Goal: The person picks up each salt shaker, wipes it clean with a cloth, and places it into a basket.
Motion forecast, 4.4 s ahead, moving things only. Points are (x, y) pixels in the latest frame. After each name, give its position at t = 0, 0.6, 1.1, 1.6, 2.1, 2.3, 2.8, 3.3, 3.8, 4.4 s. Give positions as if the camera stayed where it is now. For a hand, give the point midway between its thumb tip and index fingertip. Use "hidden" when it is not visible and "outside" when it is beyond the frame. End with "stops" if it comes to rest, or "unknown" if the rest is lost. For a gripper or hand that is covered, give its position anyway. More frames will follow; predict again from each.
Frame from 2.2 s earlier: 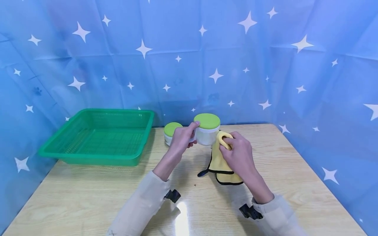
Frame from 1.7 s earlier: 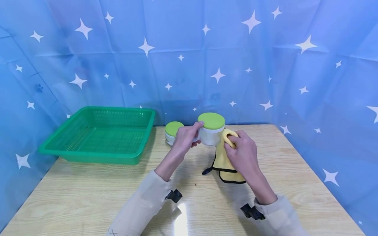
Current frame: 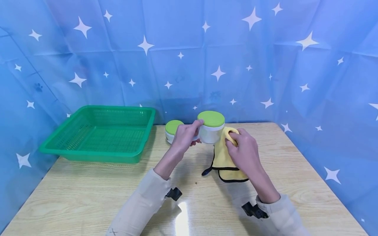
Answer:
salt shaker with green lid: (211, 127) (214, 128) (210, 126) (213, 129) (212, 128) (209, 126) (212, 126) (193, 126) (140, 114) (108, 117)
yellow cloth with black trim: (226, 157) (228, 156) (224, 160) (229, 154) (228, 155) (225, 159) (229, 154) (230, 152) (231, 152) (233, 151)
left hand: (203, 129) (204, 130) (203, 129) (203, 130) (202, 129) (201, 128) (202, 130) (180, 128) (136, 118) (109, 115)
right hand: (232, 139) (234, 137) (228, 140) (236, 139) (233, 138) (229, 140) (235, 139) (238, 140) (239, 139) (242, 139)

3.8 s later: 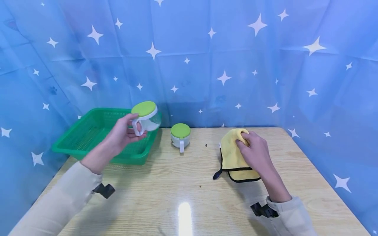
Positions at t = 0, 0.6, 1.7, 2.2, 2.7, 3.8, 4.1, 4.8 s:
salt shaker with green lid: (146, 117) (116, 119) hidden (111, 129) stops
left hand: (143, 120) (117, 117) unknown

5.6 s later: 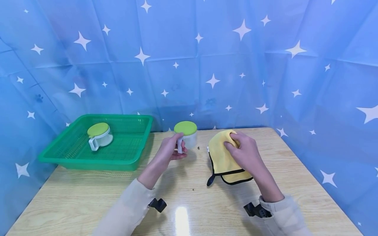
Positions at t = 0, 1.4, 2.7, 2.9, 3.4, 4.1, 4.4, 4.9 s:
salt shaker with green lid: (185, 135) (197, 135) (195, 135) (197, 136) (195, 136) (197, 140) (200, 146) (200, 147)
yellow cloth with black trim: (226, 157) (217, 168) (212, 168) (214, 164) (214, 162) (217, 163) (219, 162) (220, 166)
left hand: (187, 140) (205, 144) (195, 142) (195, 142) (190, 140) (188, 138) (191, 142) (192, 142)
right hand: (231, 142) (217, 151) (217, 151) (220, 146) stops

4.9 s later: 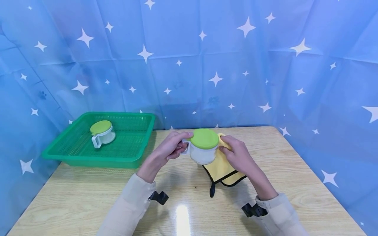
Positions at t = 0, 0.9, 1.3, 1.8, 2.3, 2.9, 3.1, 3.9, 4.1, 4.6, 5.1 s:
salt shaker with green lid: (204, 146) (208, 154) (209, 156) (211, 154) (211, 157) (209, 156) (215, 162) (207, 154) (209, 153) (205, 150) (208, 154)
yellow cloth with black trim: (223, 165) (226, 164) (224, 170) (213, 177) (205, 182) (221, 178) (221, 177) (222, 175) (219, 175) (224, 170) (220, 175)
left hand: (196, 141) (200, 146) (201, 147) (200, 144) (199, 143) (198, 143) (203, 146) (197, 141) (198, 142) (196, 138) (198, 140)
right hand: (223, 144) (224, 144) (219, 148) (218, 154) (216, 157) (222, 155) unknown

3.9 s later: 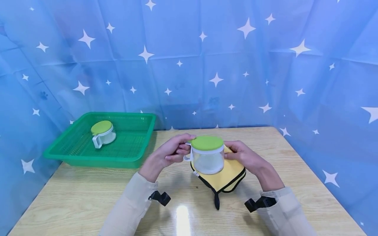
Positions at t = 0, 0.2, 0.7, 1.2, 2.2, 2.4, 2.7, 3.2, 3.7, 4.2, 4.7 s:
salt shaker with green lid: (207, 154) (209, 153) (205, 150) (209, 154) (202, 147) (204, 149) (208, 154) (207, 154) (204, 152) (208, 154) (206, 152)
yellow cloth with black trim: (222, 175) (219, 175) (225, 170) (221, 175) (226, 165) (224, 167) (219, 175) (224, 173) (224, 169) (223, 174) (228, 163)

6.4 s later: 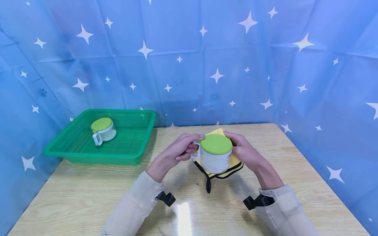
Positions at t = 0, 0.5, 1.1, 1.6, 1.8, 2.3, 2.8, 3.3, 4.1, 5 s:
salt shaker with green lid: (215, 153) (203, 136) (185, 123) (158, 113) (144, 109) (126, 115) (125, 123) (126, 128) (125, 130) (124, 130)
yellow cloth with black trim: (232, 161) (223, 152) (225, 151) (227, 150) (227, 149) (228, 150) (228, 150) (229, 150) (231, 149) (246, 147)
left hand: (206, 142) (192, 131) (173, 121) (147, 112) (135, 108) (123, 108) (124, 117) (123, 121) (125, 134) (122, 132)
right hand: (224, 141) (227, 140) (232, 135) (234, 135) (235, 134) (236, 134) (236, 135) (237, 135) (238, 136) (253, 129)

